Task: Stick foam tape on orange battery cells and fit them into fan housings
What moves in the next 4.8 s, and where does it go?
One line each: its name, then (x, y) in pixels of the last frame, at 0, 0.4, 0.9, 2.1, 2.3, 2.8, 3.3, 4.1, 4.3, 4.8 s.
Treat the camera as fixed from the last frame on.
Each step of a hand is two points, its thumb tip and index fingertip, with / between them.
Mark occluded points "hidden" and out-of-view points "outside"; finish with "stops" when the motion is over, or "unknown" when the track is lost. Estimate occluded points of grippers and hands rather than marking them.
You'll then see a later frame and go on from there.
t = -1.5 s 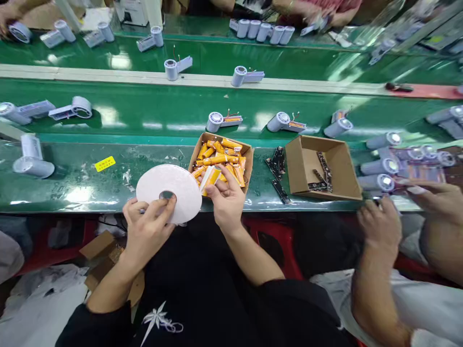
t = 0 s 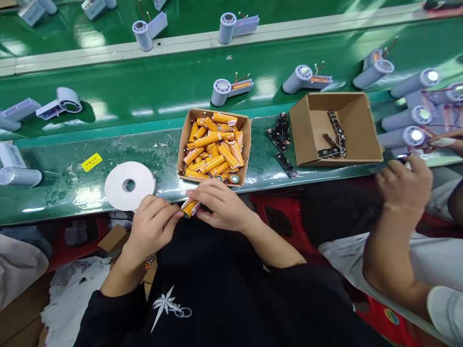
orange battery cell: (191, 206) (193, 211) (190, 208) (184, 208) (182, 209) (186, 209) (192, 209) (188, 191) (190, 181) (235, 147)
lavender fan housing: (63, 102) (63, 102) (63, 102) (63, 102) (63, 102) (63, 102) (63, 102) (95, 97) (102, 95) (121, 57)
left hand: (180, 210)/(180, 214) (176, 203)/(179, 209) (168, 210)/(184, 210) (191, 217)/(192, 223) (178, 213)/(178, 219) (194, 214)/(195, 221) (174, 213)/(174, 216) (118, 111)/(114, 117) (117, 90)/(112, 105) (148, 90)/(136, 82)
right hand: (194, 203)/(182, 190) (193, 213)/(179, 196) (193, 211)/(180, 202) (188, 206)/(179, 190) (185, 210)/(180, 201) (191, 203)/(176, 197) (189, 216)/(189, 197) (214, 194)/(210, 177) (225, 192)/(227, 171) (259, 176)/(268, 150)

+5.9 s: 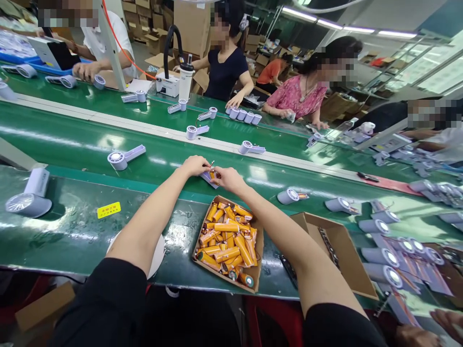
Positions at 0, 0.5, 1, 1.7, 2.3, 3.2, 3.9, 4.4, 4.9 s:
white foam tape roll: (141, 253) (141, 253) (133, 246) (132, 211) (125, 248) (160, 266) (158, 280) (143, 252) (143, 252)
orange battery cell: (214, 177) (219, 183) (257, 198) stops
orange battery cell: hidden hidden hidden hidden hidden (211, 262) (305, 245) (289, 319) (261, 221)
lavender fan housing: (207, 173) (212, 176) (217, 189) (220, 174) (251, 189) stops
lavender fan housing: (124, 157) (124, 157) (124, 157) (124, 157) (124, 157) (124, 157) (124, 157) (170, 166) (185, 180)
left hand: (209, 169)/(209, 170) (207, 178)/(207, 165) (124, 272)/(130, 251) (140, 234)/(131, 216) (129, 268)/(130, 259) (140, 279)/(167, 266) (142, 300)/(161, 278) (176, 167)/(168, 162) (179, 182)/(181, 183)
right hand: (212, 181)/(210, 173) (222, 186)/(217, 179) (182, 303)/(181, 287) (226, 187)/(229, 189) outside (208, 270)/(198, 247) (289, 249)/(283, 226) (300, 333)/(291, 293) (252, 228)/(265, 205)

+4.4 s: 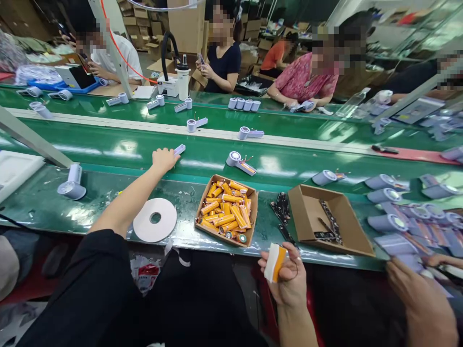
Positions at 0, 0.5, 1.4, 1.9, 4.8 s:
orange battery cell: (275, 263) (241, 182) (199, 169) (207, 167) (242, 173)
lavender fan housing: (172, 154) (185, 165) (191, 165) (196, 165) (231, 170)
left hand: (179, 157)/(173, 154) (183, 171)/(185, 172) (196, 161)/(198, 163) (201, 161)/(201, 162) (205, 272)/(204, 271)
right hand: (281, 270)/(279, 247) (235, 189)/(247, 172) (199, 174)/(197, 168) (207, 166)/(205, 165) unknown

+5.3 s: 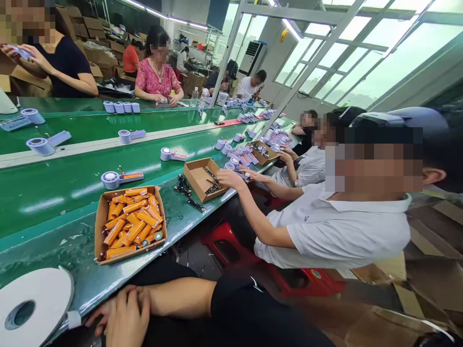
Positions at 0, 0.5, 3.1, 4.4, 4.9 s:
white foam tape roll: (25, 312) outside outside (31, 312) (28, 314)
left hand: (151, 296)/(150, 294) (69, 326)/(69, 317) (33, 329)/outside (16, 324)/(8, 297) outside

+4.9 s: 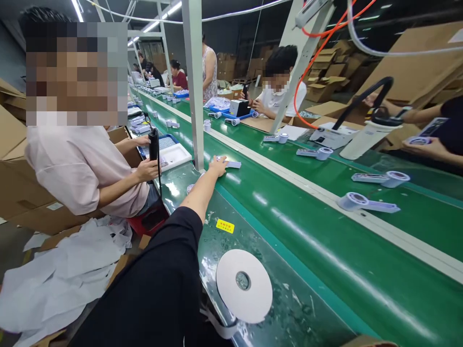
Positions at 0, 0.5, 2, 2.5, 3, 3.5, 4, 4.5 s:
white foam tape roll: (244, 283) (244, 283) (244, 283) (244, 283) (248, 277) (248, 276) (239, 250) (228, 250)
orange battery cell: hidden hidden hidden (305, 248) (314, 256) (310, 251) (323, 257) (383, 309)
lavender fan housing: (226, 163) (279, 222) (292, 236) (300, 237) (303, 240) (300, 234) (314, 241) (368, 284)
left hand: (230, 171)/(229, 163) (262, 211)/(269, 216) (294, 222)/(291, 224) (290, 240)/(296, 234) (228, 295)/(243, 274) (228, 300)/(246, 278) (230, 278)/(237, 257) (226, 276)/(232, 258)

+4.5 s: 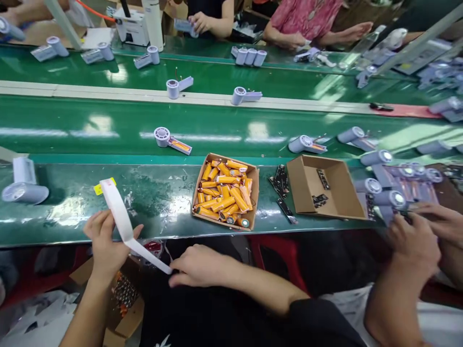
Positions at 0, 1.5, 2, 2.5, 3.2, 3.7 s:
white foam tape roll: (116, 208) (162, 204) stops
orange battery cell: hidden (231, 178) hidden hidden (136, 140) hidden
lavender fan housing: (25, 186) (25, 186) (20, 191) (92, 148) (126, 142) (129, 146)
left hand: (134, 223)/(120, 211) (105, 199)/(91, 184) (35, 193)/(14, 185) (90, 160)/(92, 159) (125, 138)/(127, 142) (129, 136)/(131, 141)
right hand: (170, 282)/(174, 276) (221, 179)/(232, 158) unknown

